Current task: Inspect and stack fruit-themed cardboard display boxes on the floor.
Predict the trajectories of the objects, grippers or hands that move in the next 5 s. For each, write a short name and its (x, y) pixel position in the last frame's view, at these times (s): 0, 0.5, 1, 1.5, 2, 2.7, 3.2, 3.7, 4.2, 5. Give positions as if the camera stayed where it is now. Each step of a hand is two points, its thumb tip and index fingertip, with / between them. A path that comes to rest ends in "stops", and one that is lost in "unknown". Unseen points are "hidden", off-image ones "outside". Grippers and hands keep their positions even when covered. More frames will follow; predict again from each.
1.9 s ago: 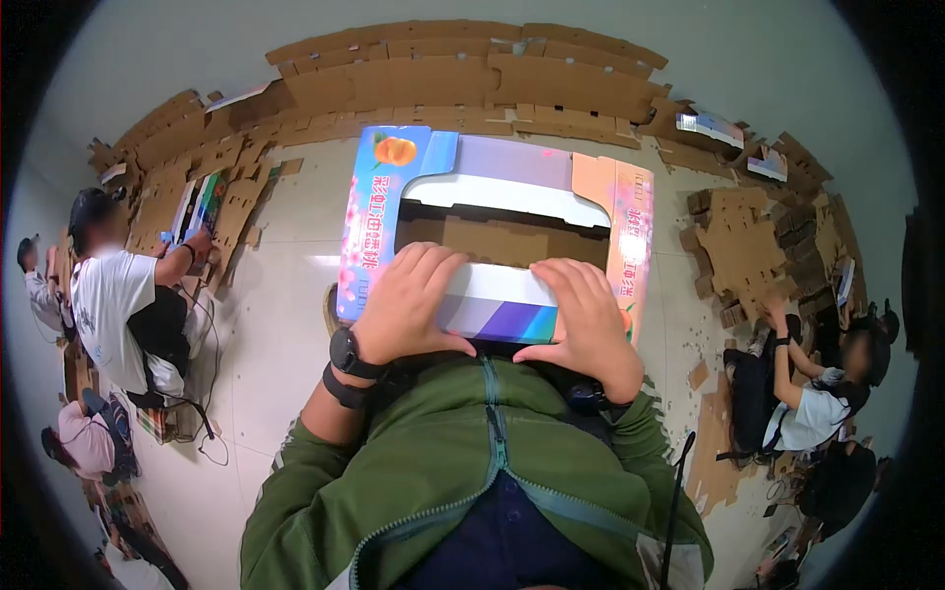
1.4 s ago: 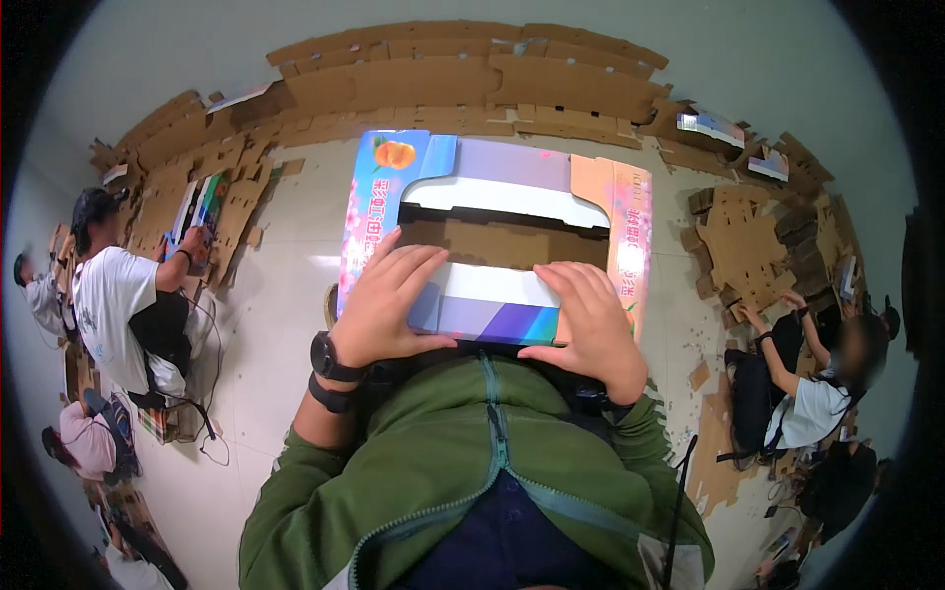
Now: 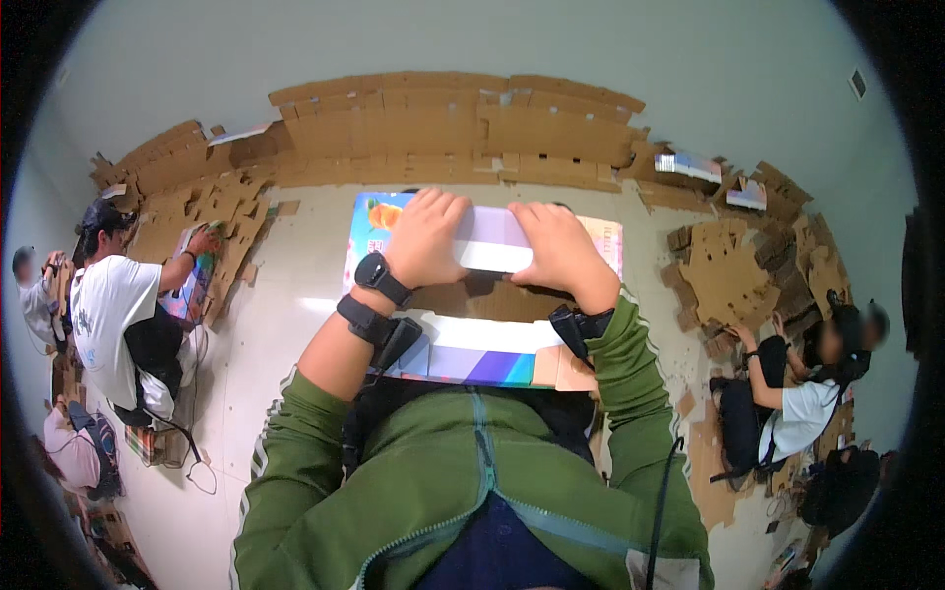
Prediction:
colorful peach display box: (484, 292) (485, 323) (486, 326) (496, 309) (489, 311) (490, 315) stops
left hand: (468, 265)/(468, 209) (449, 334)/(456, 288) (444, 335)/(454, 288) (426, 338)/(436, 245) (420, 334)/(432, 248) (446, 324)/(445, 258) (442, 338)/(432, 288) (444, 332)/(435, 278) (451, 338)/(440, 282) (447, 340)/(441, 280)
right hand: (513, 281)/(513, 212) (527, 359)/(533, 291) (523, 369)/(532, 290) (535, 358)/(552, 274) (535, 341)/(543, 265) (518, 346)/(543, 272) (517, 367)/(538, 296) (515, 357)/(537, 286) (511, 352)/(539, 290) (522, 369)/(536, 285)

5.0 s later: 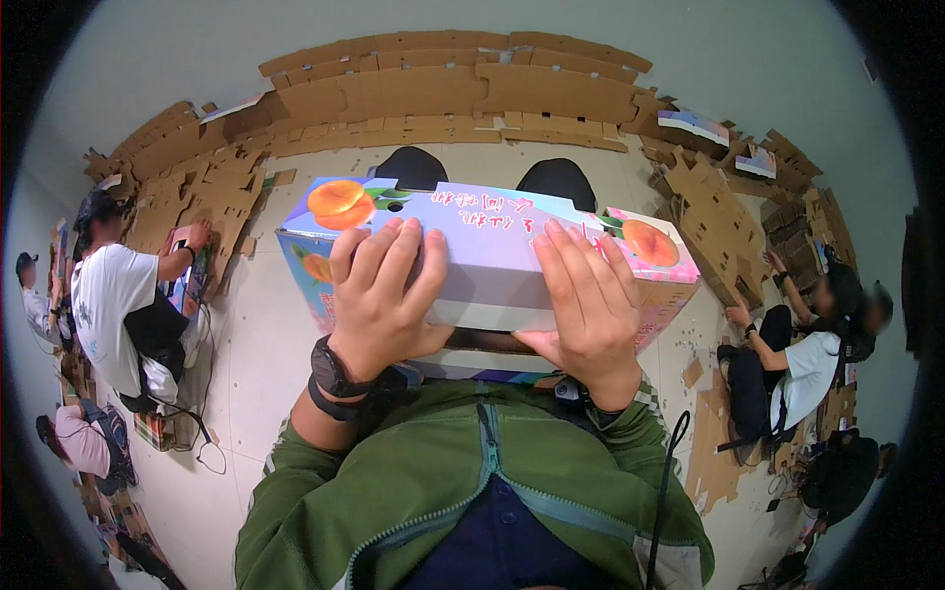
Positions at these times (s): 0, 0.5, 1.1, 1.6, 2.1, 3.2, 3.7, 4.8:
colorful peach display box: (487, 277) (487, 273) (487, 274) (489, 273) (491, 266) (563, 215) (669, 240) (633, 260)
left hand: (446, 301)/(436, 234) (446, 291)/(438, 223) (445, 289)/(445, 233) (446, 287)/(445, 226) (445, 266)/(453, 191) (412, 310)/(400, 229) (324, 239)/(310, 204) (335, 288)/(327, 285)
right hand: (527, 331)/(541, 238) (523, 315)/(542, 229) (520, 312)/(543, 243) (524, 308)/(543, 243) (531, 286)/(546, 209) (596, 331)/(621, 252) (651, 278)/(688, 258) (604, 350)/(610, 340)

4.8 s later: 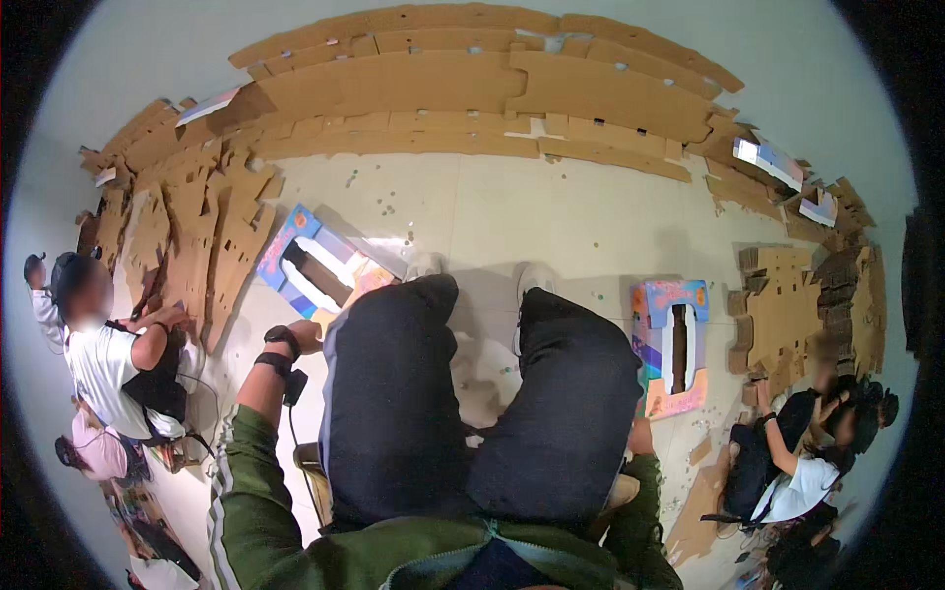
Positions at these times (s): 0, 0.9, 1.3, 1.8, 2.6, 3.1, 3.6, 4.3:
colorful peach display box: (322, 274) (326, 272) (295, 258) (256, 295) (446, 496) (439, 528) (445, 563) (447, 550)
left hand: (325, 348)/(318, 338) (351, 323)/(346, 313) (339, 322)/(319, 295) (277, 427)/(255, 391) (308, 497)/(335, 491) (443, 545)/(414, 506) (403, 540)/(413, 523) (417, 537)/(414, 519)
right hand: (616, 426)/(625, 415) (611, 454)/(614, 453) (619, 429)/(622, 429) (652, 427)/(653, 425) (691, 422)/(692, 416) (634, 500)/(649, 474) (492, 568)/(516, 547) (491, 551)/(513, 536)

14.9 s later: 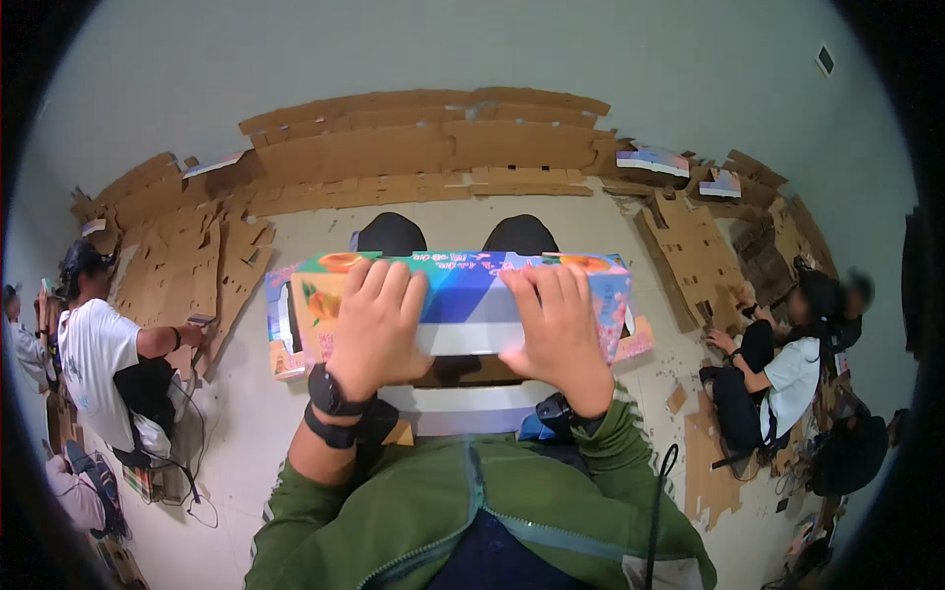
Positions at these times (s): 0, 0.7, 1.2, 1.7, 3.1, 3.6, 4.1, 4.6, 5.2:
colorful peach display box: (464, 342) (468, 338) (475, 337) (479, 331) (493, 313) (479, 314) (522, 292) (550, 287) (620, 250)
left hand: (420, 334)/(419, 286) (424, 354)/(428, 287) (421, 353)/(422, 295) (420, 343)/(426, 280) (361, 335)/(351, 318) (334, 335)/(338, 325) (421, 356)/(446, 362) (425, 371)/(434, 380) (306, 304)/(308, 307)
right hand: (515, 334)/(506, 274) (525, 367)/(526, 295) (521, 368)/(527, 302) (522, 366)/(529, 287) (571, 337)/(614, 280) (590, 341)/(581, 320) (637, 216)/(636, 218) (533, 265)/(590, 240) (641, 221)/(636, 211)

